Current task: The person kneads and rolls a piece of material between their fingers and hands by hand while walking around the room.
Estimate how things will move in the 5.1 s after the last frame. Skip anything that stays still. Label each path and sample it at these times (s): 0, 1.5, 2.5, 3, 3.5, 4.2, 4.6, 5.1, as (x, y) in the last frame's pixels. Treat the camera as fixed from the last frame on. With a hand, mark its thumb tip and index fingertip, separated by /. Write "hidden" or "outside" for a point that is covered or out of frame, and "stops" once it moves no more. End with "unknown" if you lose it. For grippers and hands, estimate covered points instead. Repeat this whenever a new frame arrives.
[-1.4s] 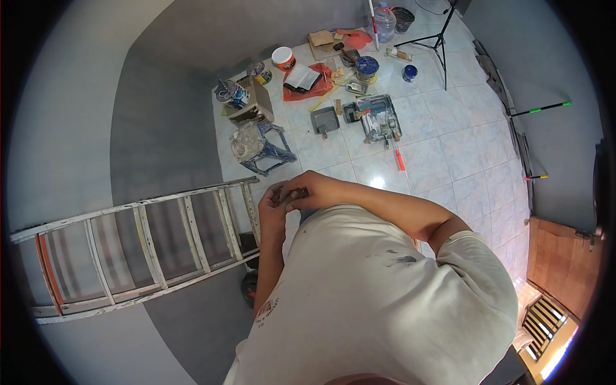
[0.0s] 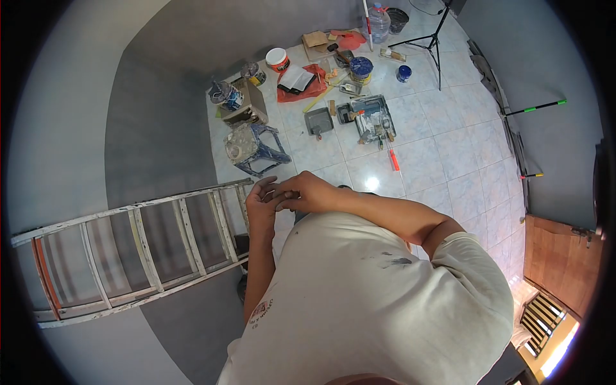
small piece of gray putty-like material: (271, 193) hidden (342, 257) (381, 264) (449, 211) (467, 201) (462, 212) (442, 243)
left hand: (288, 193)/(275, 177) (292, 191)/(298, 188) (347, 265)/(343, 253) (383, 268)/(381, 256) (452, 213)/(448, 210) (471, 201)/(469, 203) (466, 213)/(464, 213) (447, 244)/(445, 248)
right hand: (284, 209)/(277, 199) (317, 169)/(309, 171) (347, 262)/(344, 255) (384, 265)/(381, 267) (453, 209)/(449, 208) (469, 199)/(463, 205) (465, 207)/(458, 216) (445, 243)/(440, 245)

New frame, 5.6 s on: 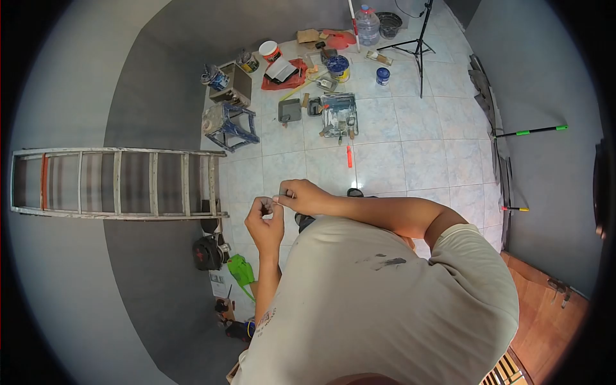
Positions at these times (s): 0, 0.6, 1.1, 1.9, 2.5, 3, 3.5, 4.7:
small piece of gray putty-like material: (273, 200) (295, 181) (292, 162) (284, 179) (275, 190) (273, 194) (281, 194) (285, 200)
left hand: (275, 201)/(272, 205) (299, 188)/(296, 173) (310, 201)/(288, 163) (282, 184)/(278, 180) (274, 194)/(278, 192) (273, 197)/(276, 196) (280, 196)/(282, 190) (281, 199)/(286, 198)
right hand: (275, 201)/(287, 201) (295, 184)/(303, 179) (290, 169)/(288, 166) (284, 179)/(283, 167) (279, 193)/(277, 182) (279, 196)/(279, 179) (290, 193)/(287, 168) (292, 198)/(290, 171)

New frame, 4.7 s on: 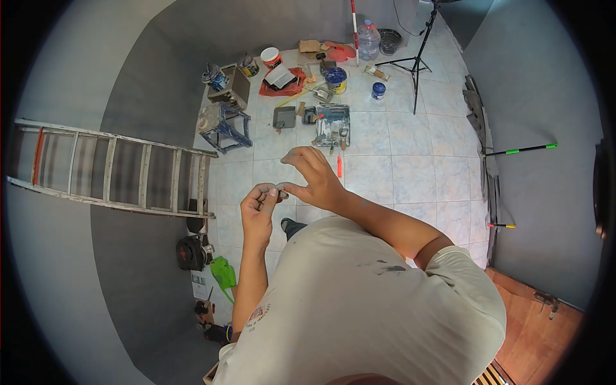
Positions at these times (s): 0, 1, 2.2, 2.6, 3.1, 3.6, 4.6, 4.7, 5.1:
small piece of gray putty-like material: (278, 190) (286, 187) (293, 171) (285, 174) (263, 175) (224, 177) (209, 190) (203, 193) (205, 198)
left hand: (274, 189)/(279, 189) (280, 188)/(286, 186) (295, 174)/(291, 171) (286, 176)/(281, 174) (264, 178)/(260, 177) (224, 179)/(222, 178) (197, 197)/(199, 189) (192, 198)/(193, 190) (183, 203)/(181, 189)
right hand: (285, 188)/(286, 161) (289, 186)/(294, 154) (294, 170)/(300, 144) (287, 173)/(291, 149) (265, 175)/(267, 154) (224, 177)/(231, 162) (215, 189)/(222, 173) (210, 192)/(217, 172) (191, 189)/(194, 166)

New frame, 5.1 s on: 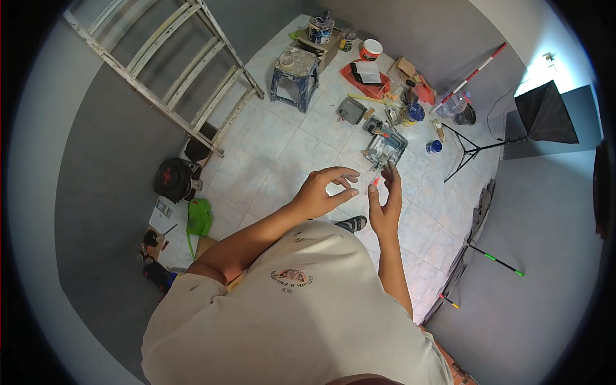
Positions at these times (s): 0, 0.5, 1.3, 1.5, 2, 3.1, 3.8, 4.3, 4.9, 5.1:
small piece of gray putty-like material: (378, 204) (373, 210) (455, 270) (479, 274) hidden hidden hidden hidden hidden hidden
left hand: (353, 194)/(357, 175) (370, 212)/(374, 206) (456, 274)/(455, 272) (481, 276)/(476, 274) (499, 259)/(497, 263) (545, 228)/(543, 230) (554, 192)/(552, 194) (553, 167)/(551, 169) (554, 133)/(553, 134) (550, 123)/(550, 125)
right hand: (371, 185)/(391, 164) (377, 212)/(398, 190) (455, 270)/(476, 260) (478, 273)/(498, 264) (498, 265)/(511, 261) (540, 242)/(545, 242) (553, 193)/(554, 191) (557, 168)/(556, 166) (554, 135)/(553, 133) (553, 124)/(552, 122)

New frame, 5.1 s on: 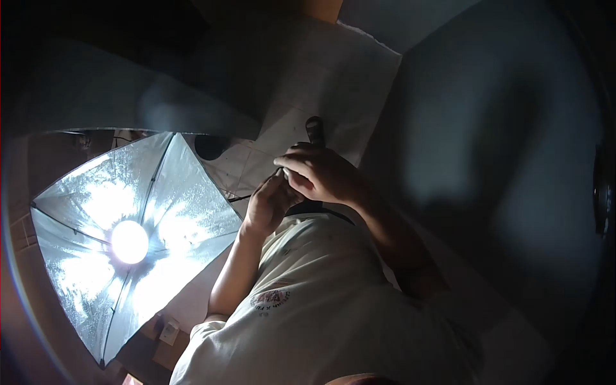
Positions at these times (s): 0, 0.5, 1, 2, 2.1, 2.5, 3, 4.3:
left hand: (275, 173)/(295, 171) outside outside (304, 227)/(301, 231) (297, 248)/(295, 248) (274, 296)/(277, 293) (227, 311)/(229, 307) (164, 341)/(167, 339)
right hand: (291, 177)/(280, 167) (424, 5)/(418, 12) outside (331, 159)/(321, 168) (314, 175)/(305, 183) (275, 288)/(271, 287) (215, 308)/(211, 302) (129, 324)/(127, 323)

